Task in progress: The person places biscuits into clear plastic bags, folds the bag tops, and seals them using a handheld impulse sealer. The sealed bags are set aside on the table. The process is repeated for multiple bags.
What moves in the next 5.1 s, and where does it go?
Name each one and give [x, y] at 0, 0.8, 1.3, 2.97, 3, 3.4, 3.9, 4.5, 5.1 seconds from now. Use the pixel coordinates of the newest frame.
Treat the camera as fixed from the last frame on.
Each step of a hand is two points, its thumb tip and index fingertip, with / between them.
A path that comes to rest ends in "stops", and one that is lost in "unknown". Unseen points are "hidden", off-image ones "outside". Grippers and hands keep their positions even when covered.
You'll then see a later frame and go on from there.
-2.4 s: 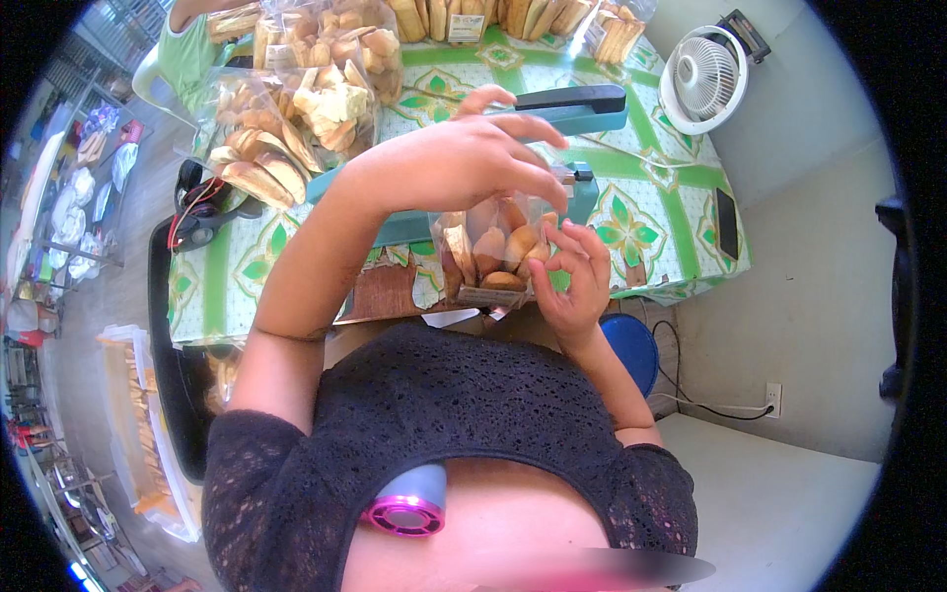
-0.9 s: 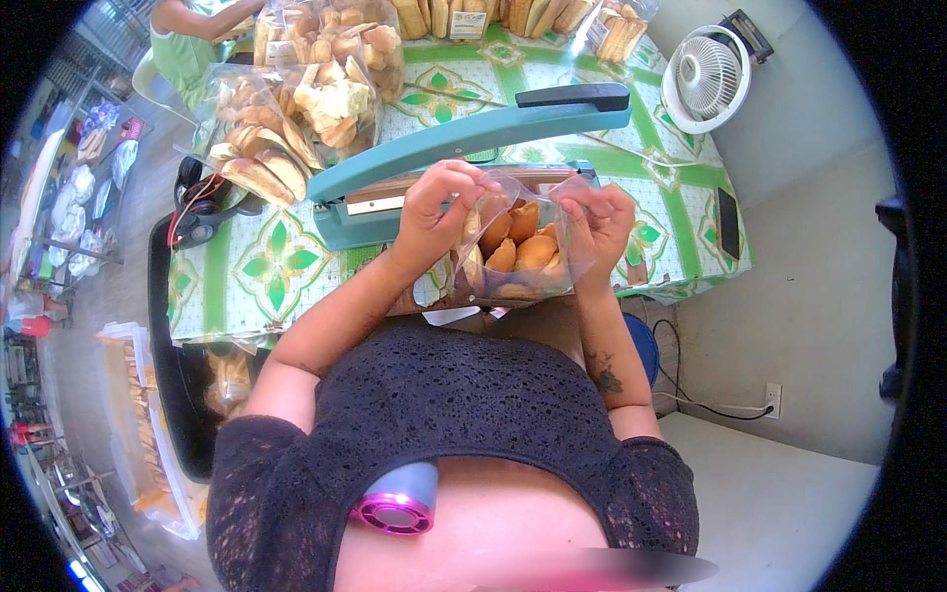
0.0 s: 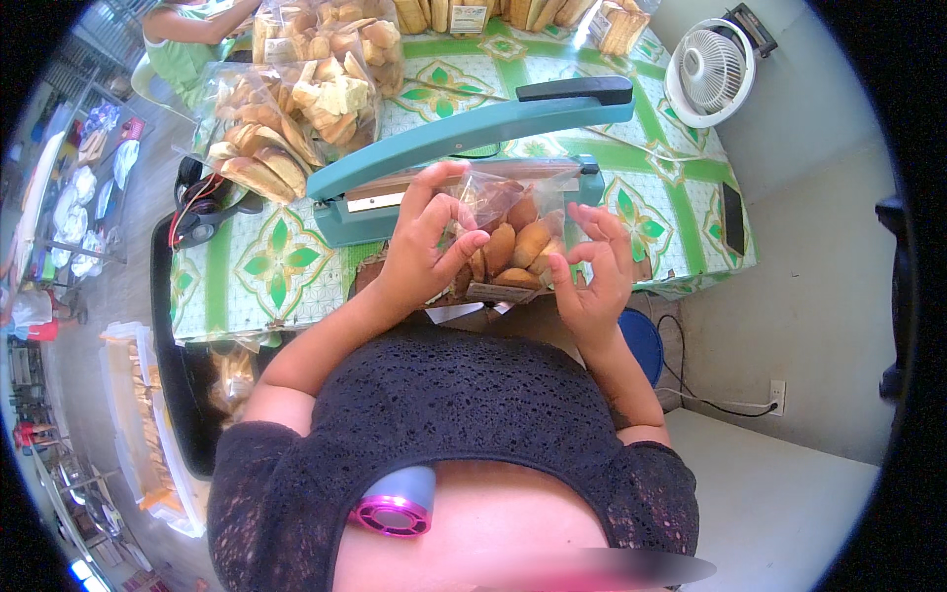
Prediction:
clear labeled bag of biscuits: [509, 240] [512, 239] [514, 244] [518, 248] [518, 247] [519, 245] [521, 248] [522, 240] [524, 275]
left hand: [488, 239]/[461, 226] [472, 244]/[445, 240] [480, 238]/[472, 229] [501, 218]/[490, 192] [492, 222]/[485, 198] [504, 213]/[502, 192] [511, 224]/[483, 195] [509, 212]/[485, 203] [541, 229]/[581, 211]
right hand: [551, 255]/[566, 231] [548, 253]/[559, 250] [543, 239]/[547, 233] [551, 224]/[550, 217] [552, 225]/[550, 218] [549, 226]/[549, 212] [548, 237]/[558, 230] [559, 236]/[577, 214] [553, 250]/[569, 243]

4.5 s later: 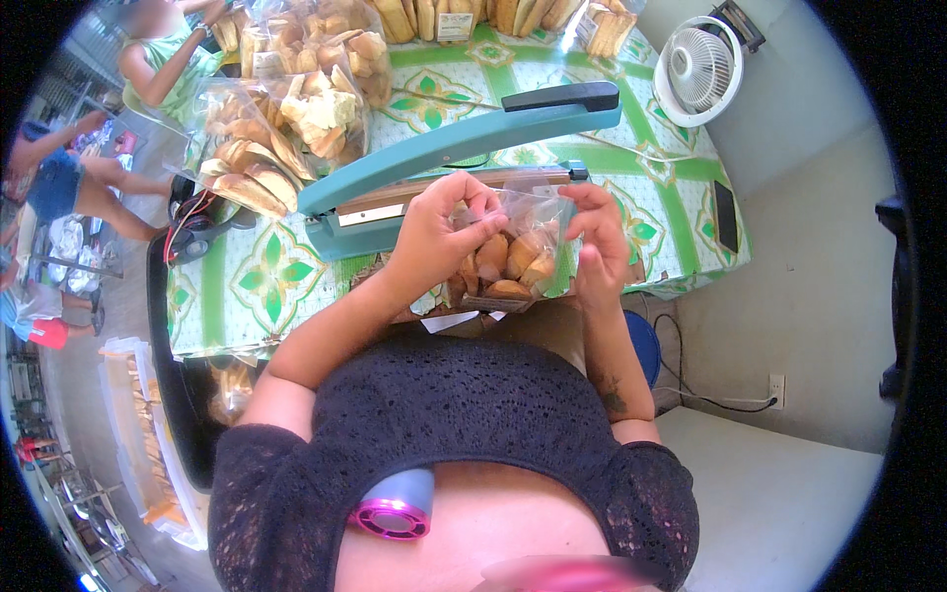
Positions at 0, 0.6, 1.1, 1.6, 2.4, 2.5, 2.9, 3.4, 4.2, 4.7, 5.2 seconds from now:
clear labeled bag of biscuits: [512, 250] [515, 285] [506, 239] [520, 289] [509, 248] [508, 247] [507, 246] stops
left hand: [498, 222]/[474, 214] [530, 239]/[568, 220] [550, 267]/[551, 265] [550, 251]/[556, 230] [480, 204]/[471, 197] [484, 202]/[472, 191] [456, 207]/[459, 216] [476, 280]/[442, 236] [493, 247]/[479, 235] [484, 220]/[469, 205] [504, 226]/[493, 202]
right hand: [549, 245]/[566, 222] [543, 259]/[559, 251] [529, 270]/[556, 259] [539, 270]/[546, 267] [547, 205]/[546, 196] [548, 203]/[552, 195] [551, 261]/[541, 213] [539, 264]/[563, 261] [536, 246]/[539, 233] [541, 222]/[535, 214] [546, 247]/[548, 231]

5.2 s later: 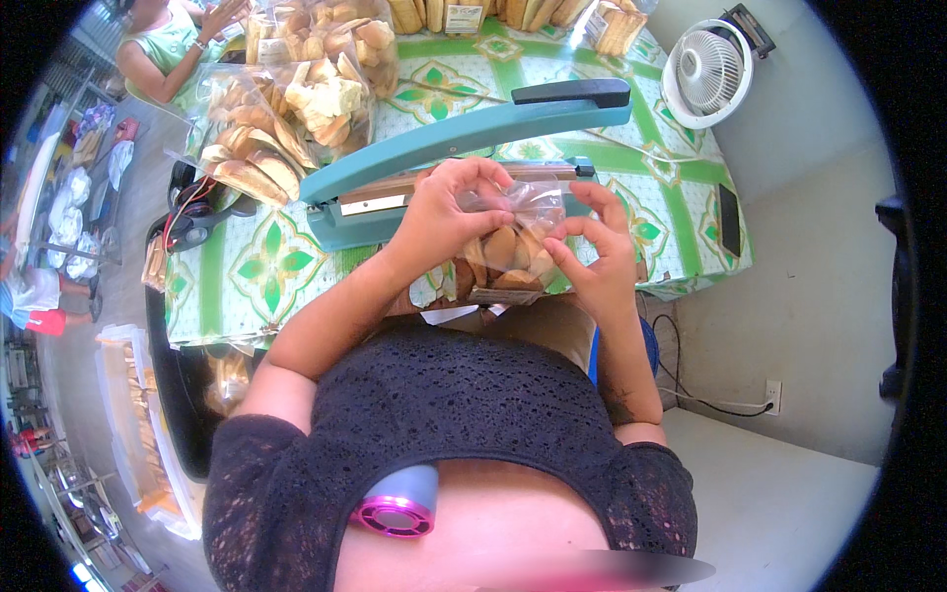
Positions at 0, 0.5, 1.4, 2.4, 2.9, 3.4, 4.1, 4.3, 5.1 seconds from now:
clear labeled bag of biscuits: [507, 247] [515, 250] [514, 257] [517, 257] [520, 257] [521, 256] [527, 256] [541, 262] [546, 250]
left hand: [509, 221]/[499, 196] [513, 229]/[505, 216] [524, 214]/[526, 183] [537, 217]/[533, 209] [540, 223]/[536, 211] [519, 235]/[524, 199] [488, 230]/[470, 227] [506, 236]/[486, 230] [493, 171]/[480, 166]
right hand: [551, 243]/[554, 227] [543, 230]/[555, 204] [545, 219]/[547, 209] [563, 214]/[566, 208] [564, 212]/[566, 209] [560, 224]/[565, 209] [569, 248]/[570, 240] [594, 234]/[590, 229] [544, 162]/[544, 163]

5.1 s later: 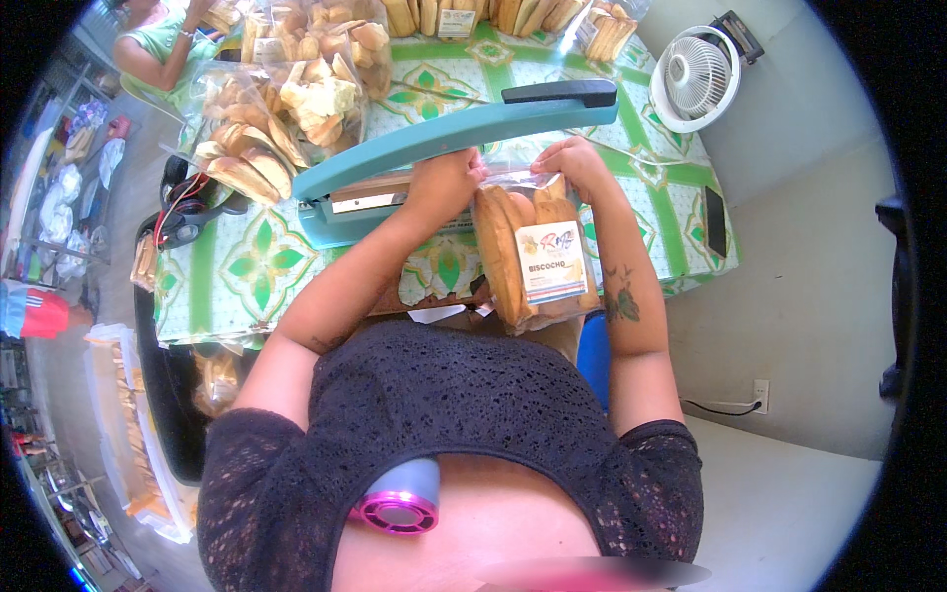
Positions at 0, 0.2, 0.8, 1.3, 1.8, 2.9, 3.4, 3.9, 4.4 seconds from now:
teal impulse sealer with black handle: [453, 130] [453, 130] [453, 130] [453, 130] [453, 130] [460, 145] [459, 160] [458, 168] [454, 169]
left hand: [482, 172]/[470, 167] [476, 168]/[464, 165] [466, 172]/[458, 168] [489, 145]/[481, 151] [490, 180]/[488, 173] [492, 170]/[496, 173] [487, 168]/[500, 169] [484, 164]/[493, 168] [483, 158]/[490, 162]
right hand: [532, 163]/[533, 165] [530, 159]/[527, 161] [521, 170]/[524, 158] [520, 171]/[523, 157] [515, 168]/[518, 145] [517, 100]/[542, 107] [509, 119]/[539, 140] [510, 132]/[531, 152] [524, 139]/[531, 149]

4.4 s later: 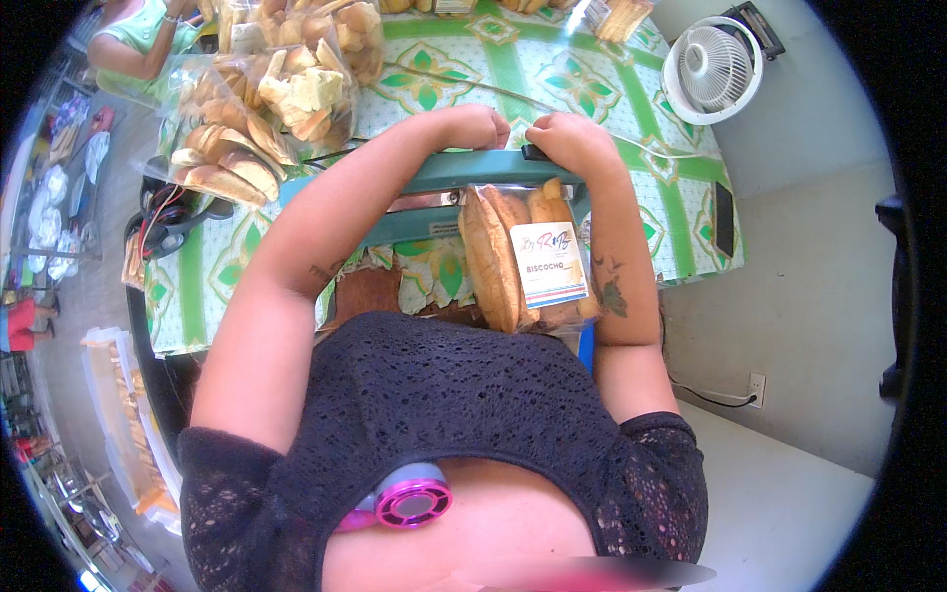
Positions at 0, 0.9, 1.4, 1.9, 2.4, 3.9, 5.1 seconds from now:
left hand: [487, 151]/[494, 155] [493, 151]/[492, 154] [495, 149]/[490, 154] [496, 150]/[491, 155] [495, 154]/[491, 153] [499, 155]/[492, 153] [460, 226]/[430, 258]
right hand: [533, 134]/[539, 143] [548, 121]/[565, 122] [546, 113]/[563, 118] [549, 110]/[567, 118] [551, 111]/[565, 117] [553, 112]/[568, 116] [566, 119]/[574, 124]

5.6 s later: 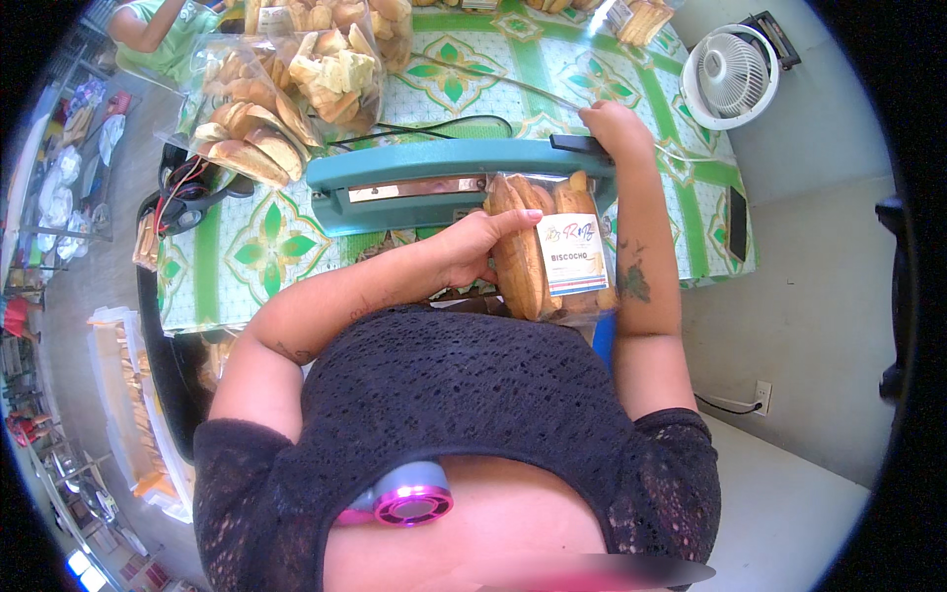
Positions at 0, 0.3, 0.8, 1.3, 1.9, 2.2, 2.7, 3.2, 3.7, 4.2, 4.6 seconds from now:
teal impulse sealer with black handle: [468, 157] [475, 133] [492, 124] stops
left hand: [539, 210]/[535, 221] [549, 233]/[520, 211] [510, 297]/[500, 185] [531, 240]/[537, 216] [519, 244]/[501, 226] [514, 242]/[497, 226] [484, 241]/[470, 233] [475, 205]/[529, 236] [485, 213]/[531, 235] [484, 218]/[534, 238] [472, 216]/[535, 238]
right hand: [583, 109]/[593, 120] [604, 60]/[618, 70] [579, 244]/[591, 211] [561, 246]/[569, 225] [553, 243]/[582, 229] [557, 252]/[589, 238] [583, 233]/[597, 216] [620, 257]/[611, 207] [629, 257]/[596, 193] [583, 217]/[583, 185] [572, 257]/[577, 247]

